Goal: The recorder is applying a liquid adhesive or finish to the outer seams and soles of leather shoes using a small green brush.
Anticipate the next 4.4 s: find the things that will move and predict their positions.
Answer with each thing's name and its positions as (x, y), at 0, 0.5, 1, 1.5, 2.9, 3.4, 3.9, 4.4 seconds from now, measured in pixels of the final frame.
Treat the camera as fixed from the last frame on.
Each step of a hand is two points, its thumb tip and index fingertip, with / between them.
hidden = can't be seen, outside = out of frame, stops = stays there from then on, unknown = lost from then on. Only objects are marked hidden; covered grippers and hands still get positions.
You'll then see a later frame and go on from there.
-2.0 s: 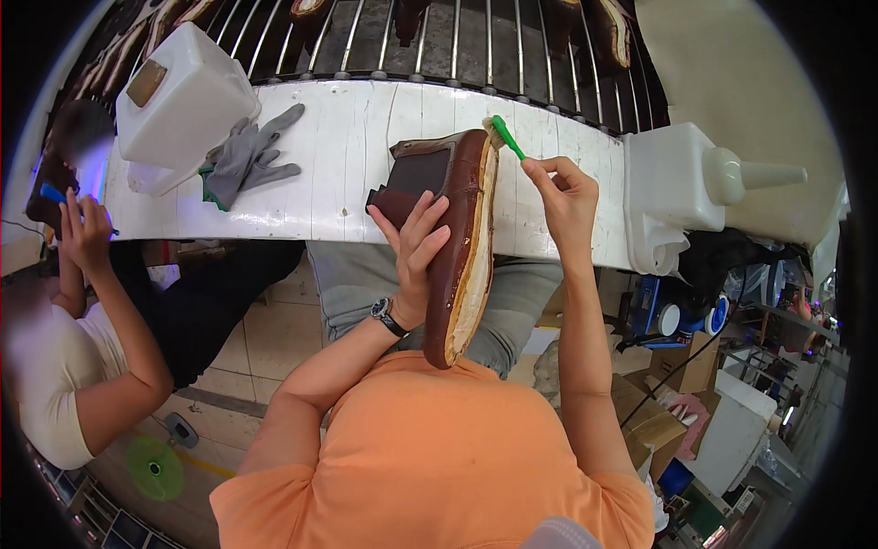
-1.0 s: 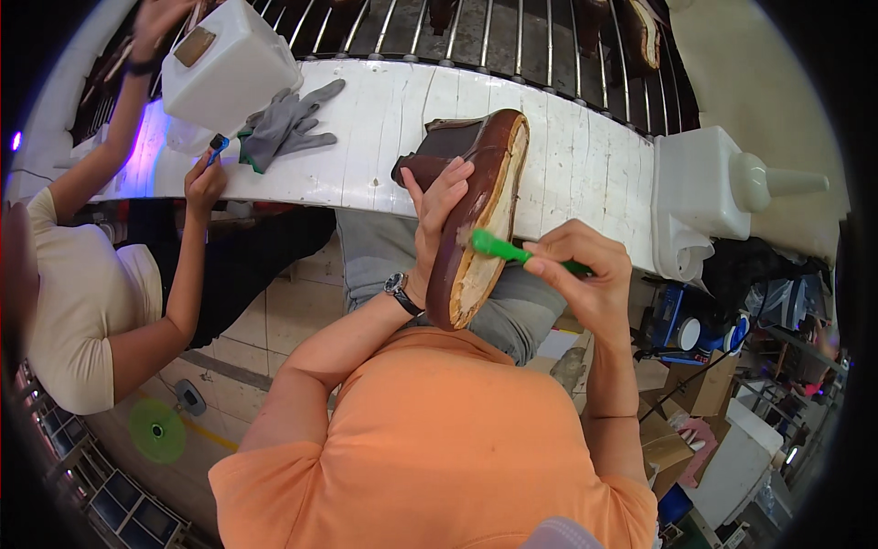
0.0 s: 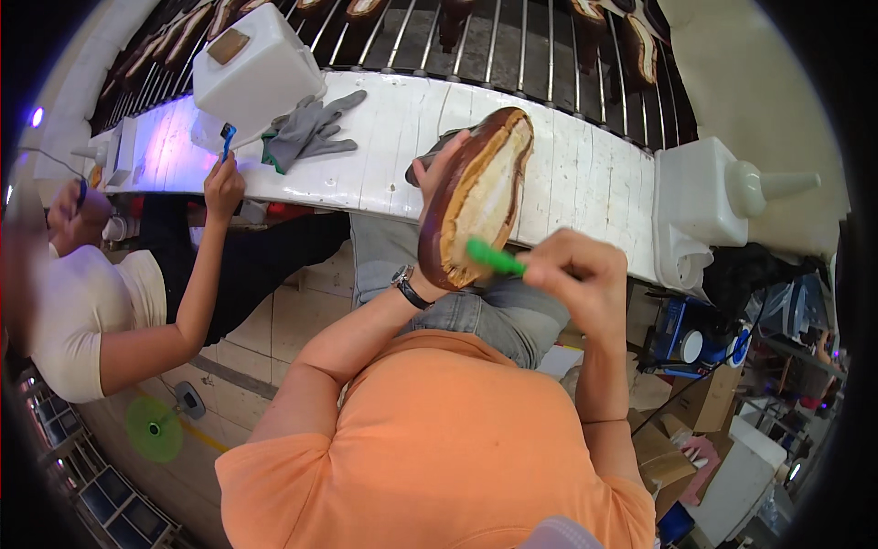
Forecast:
small green brush: (502, 261) (538, 204) (530, 146) (536, 128) (679, 289) (686, 243) (565, 210) (578, 120)
brown leather boot: (476, 196) (489, 190) (496, 170) (501, 145) (435, 177) (475, 190) (509, 191) (519, 194)
left hand: (501, 206)/(473, 145) (514, 230)/(501, 131) (485, 235)/(519, 163) (455, 190)/(519, 147) (441, 130)/(490, 154) (443, 130)/(489, 147) (475, 127)/(507, 139) (521, 188)/(501, 142)
right hand: (529, 260)/(531, 259) (557, 224)/(564, 219) (566, 163)/(576, 149) (576, 122)/(584, 114) (681, 297)/(677, 297) (681, 254)/(677, 241) (586, 229)/(590, 215) (601, 145)/(601, 139)

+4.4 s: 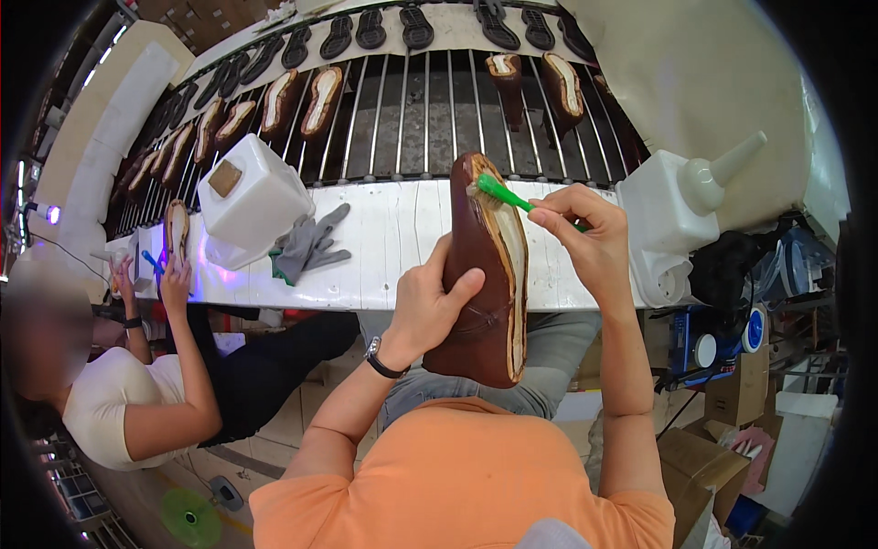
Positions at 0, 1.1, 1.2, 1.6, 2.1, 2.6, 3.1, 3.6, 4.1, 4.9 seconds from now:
small green brush: (513, 199) (515, 311) (516, 338) (522, 325) (530, 303) (534, 323) (522, 312) (519, 311) (549, 268) (500, 285)
brown leather boot: (483, 274) (465, 276) (463, 273) (462, 273) (468, 278) (482, 300) (489, 342) (491, 357) (491, 328) (436, 260)
left hand: (479, 270)/(462, 233) (437, 232)/(456, 224) (435, 229)/(456, 223) (438, 224)/(459, 226) (449, 218)/(471, 228) (477, 229)/(502, 249) (517, 300)/(542, 317) (512, 324)/(548, 352) (506, 273)/(532, 285) (409, 210)/(419, 225)
right hand: (536, 214)/(537, 208) (542, 311)/(542, 295) (543, 326)/(544, 311) (547, 311)/(549, 300) (550, 299)/(556, 292) (554, 319)/(554, 305) (542, 309)/(540, 293) (535, 307)/(534, 292) (569, 274)/(568, 264) (519, 273)/(522, 271)

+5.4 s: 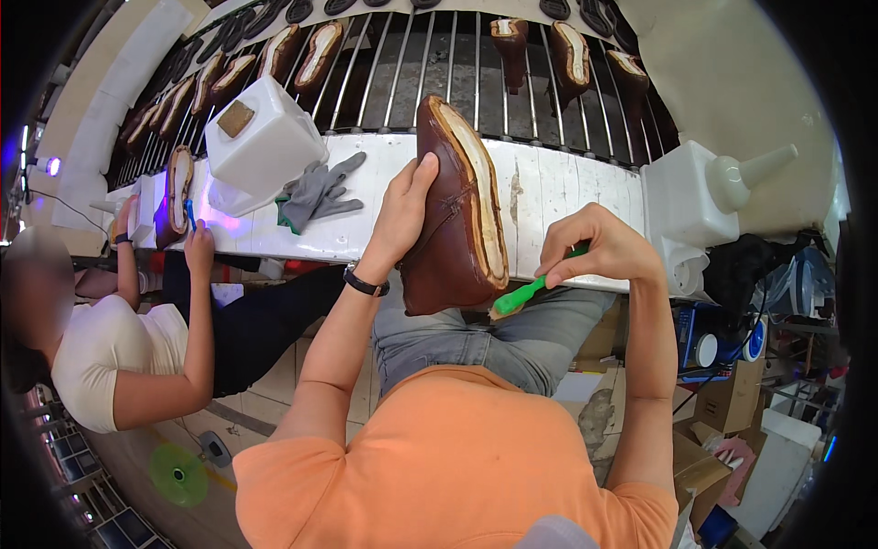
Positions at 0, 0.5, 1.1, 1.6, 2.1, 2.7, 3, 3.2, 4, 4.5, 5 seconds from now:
small green brush: (525, 292) (571, 253) (585, 253) (580, 274) (589, 101) (585, 54) (632, 42) (660, 126) (684, 285) (684, 293) (564, 224)
brown leather boot: (457, 213) (420, 196) (410, 181) (418, 48) (427, 50) stops
brown leather boot: (569, 65) (569, 65) (569, 65) (569, 65) (569, 65) (559, 59) (572, 71) (546, 132) (429, 214) (420, 212) (479, 241)
left hand: (426, 157)/(440, 176) (427, 265)/(385, 172) (414, 240)/(386, 169) (413, 60)/(384, 48) (404, 118)/(380, 107) (389, 127)/(384, 114) (446, 108)/(459, 105) (495, 140)/(515, 131) (444, 236)/(414, 206) (441, 236)/(399, 200) (425, 234)/(459, 207)
right hand: (548, 280)/(547, 270) (577, 262)/(576, 258) (591, 266)/(589, 263) (587, 280)/(584, 276) (573, 117)/(576, 119) (556, 68)/(581, 80) (592, 61)/(604, 59) (629, 144)/(618, 132) (688, 303)/(692, 305) (683, 311)/(683, 310) (585, 251)/(584, 238)

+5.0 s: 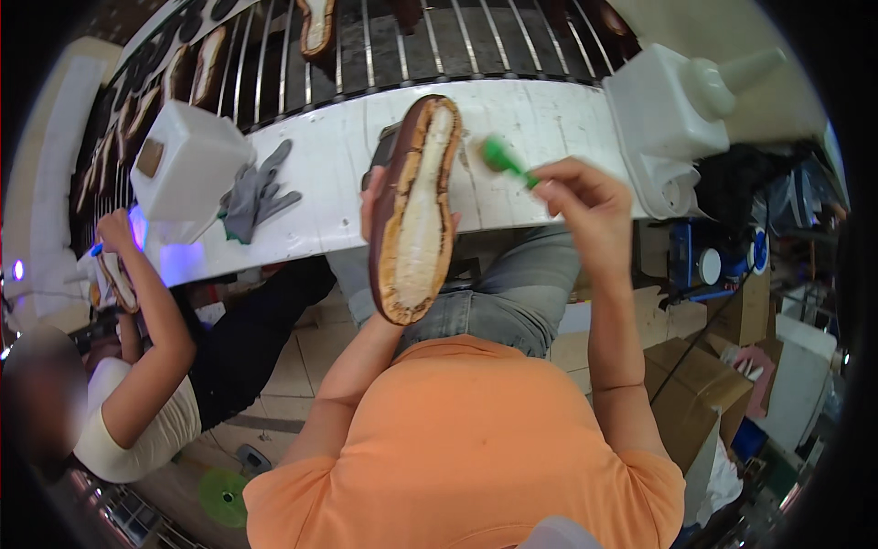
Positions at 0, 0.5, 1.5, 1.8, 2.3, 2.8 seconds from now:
small green brush: (512, 165) (459, 192) (470, 182) (458, 228) (463, 191) (450, 239)
brown leather boot: (413, 209) (400, 206) (393, 216) (390, 223) (403, 225) (380, 243)
left hand: (358, 213)/(388, 172) (459, 218)/(393, 194) (450, 212)/(409, 190) (453, 212)/(406, 175) (454, 207)/(413, 161) (460, 244)/(428, 144)
right hand: (543, 192)/(540, 177) (480, 207)/(483, 200) (494, 196)/(497, 195) (481, 238)/(484, 228) (494, 209)/(495, 201) (488, 235)/(483, 214)

